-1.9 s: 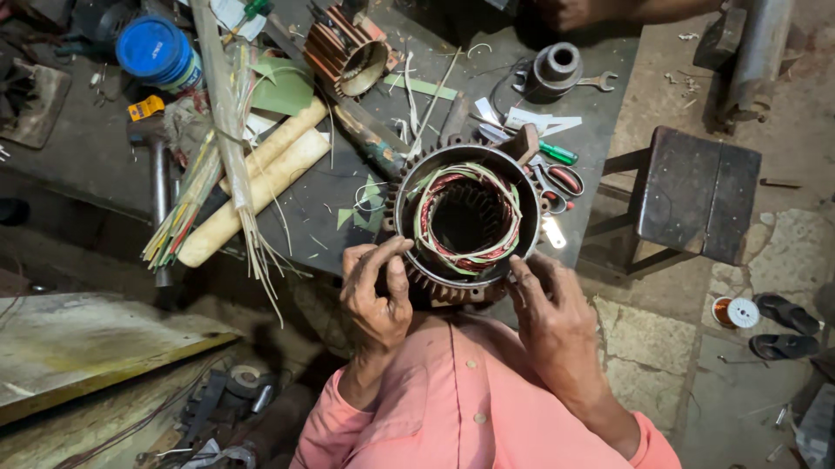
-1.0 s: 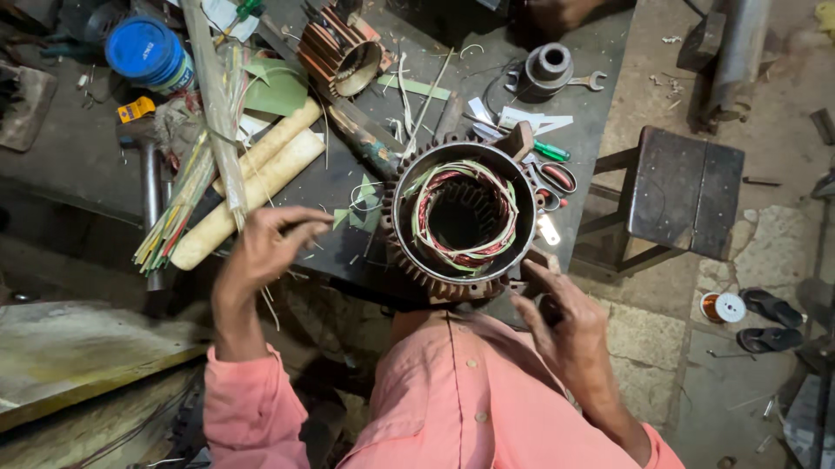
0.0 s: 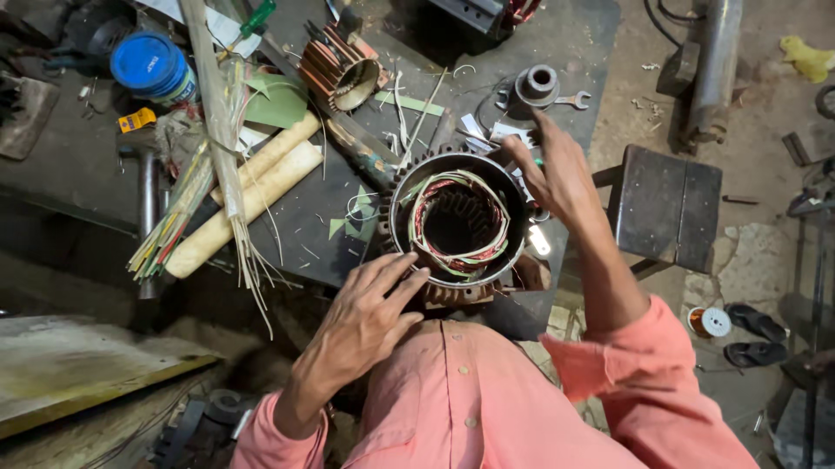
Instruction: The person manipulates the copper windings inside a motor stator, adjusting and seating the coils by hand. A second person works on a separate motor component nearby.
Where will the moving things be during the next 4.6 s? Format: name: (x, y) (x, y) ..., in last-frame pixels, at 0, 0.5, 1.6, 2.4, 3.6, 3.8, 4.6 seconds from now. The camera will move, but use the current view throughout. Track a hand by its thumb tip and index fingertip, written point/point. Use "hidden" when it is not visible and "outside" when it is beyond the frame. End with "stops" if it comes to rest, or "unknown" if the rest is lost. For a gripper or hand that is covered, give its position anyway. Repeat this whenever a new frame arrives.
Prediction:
thin dark metal blade tool: hidden hidden hidden (502, 301) (499, 317) (499, 314) (529, 331)
left hand: (420, 319)/(425, 267) (388, 318)/(380, 271) (352, 291)/(334, 245) (469, 314)/(475, 302) (476, 294)/(490, 264) (476, 298)/(489, 269) (483, 308)/(492, 284)
right hand: (509, 141)/(536, 111) (506, 78)/(496, 71) (498, 300)/(524, 256) (497, 310)/(507, 276) (503, 341)/(496, 306) (500, 339)/(496, 307) (517, 332)/(507, 304)

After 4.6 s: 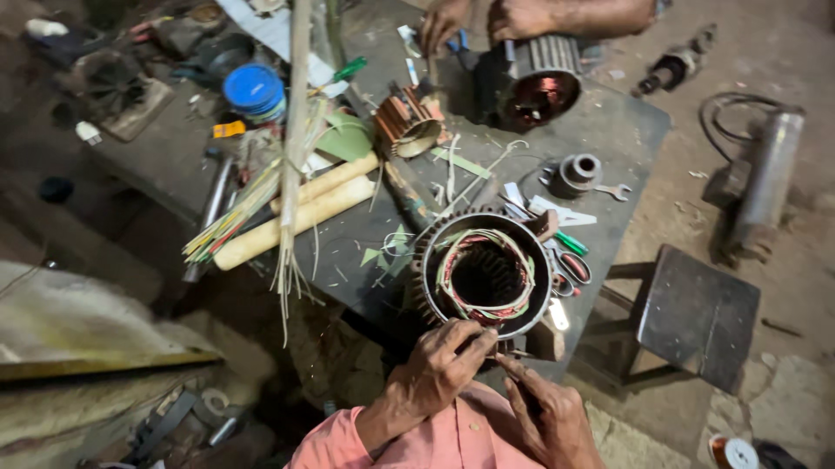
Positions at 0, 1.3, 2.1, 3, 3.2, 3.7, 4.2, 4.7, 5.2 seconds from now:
thin dark metal blade tool: (519, 387) (518, 360) (514, 366) (481, 355) (494, 349) (508, 317) (492, 320) (488, 325) (485, 330)
left hand: (479, 351)/(491, 329) (463, 330)/(459, 321) (474, 315)/(474, 311) (488, 302)/(490, 299) (486, 301)/(491, 300) (500, 291)/(502, 286) (507, 282)/(503, 281) (506, 281)/(505, 280) (510, 288)/(515, 280)
right hand: (508, 386)/(503, 356) (521, 369)/(510, 342) (512, 368)/(510, 343) (479, 344)/(497, 321) (491, 338)/(506, 320) (510, 300)/(520, 287) (488, 319)/(518, 292) (480, 323)/(512, 294) (483, 323)/(504, 299)

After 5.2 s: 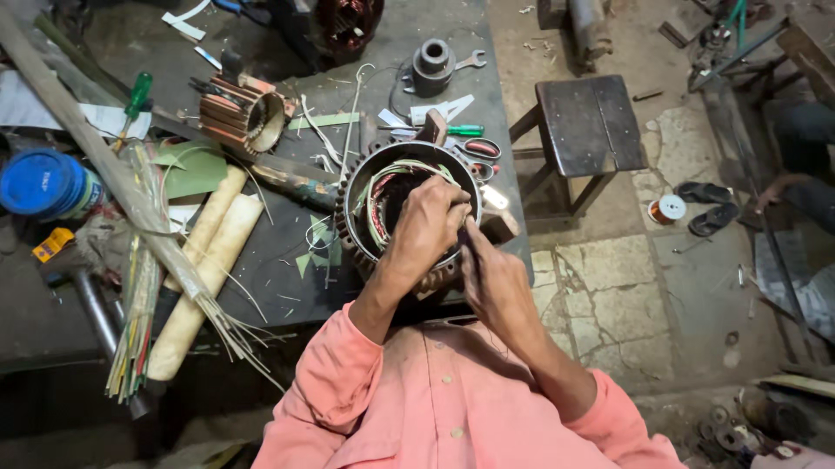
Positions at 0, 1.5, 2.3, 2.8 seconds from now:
thin dark metal blade tool: (471, 255) (491, 250) (501, 258) (486, 263)
left hand: (467, 205)/(466, 195) (460, 221)/(477, 199) (465, 218)/(478, 189) (469, 218)/(479, 193)
right hand: (465, 251)/(468, 218) (482, 252)/(505, 198) (482, 249)/(499, 202) (474, 261)/(489, 211)

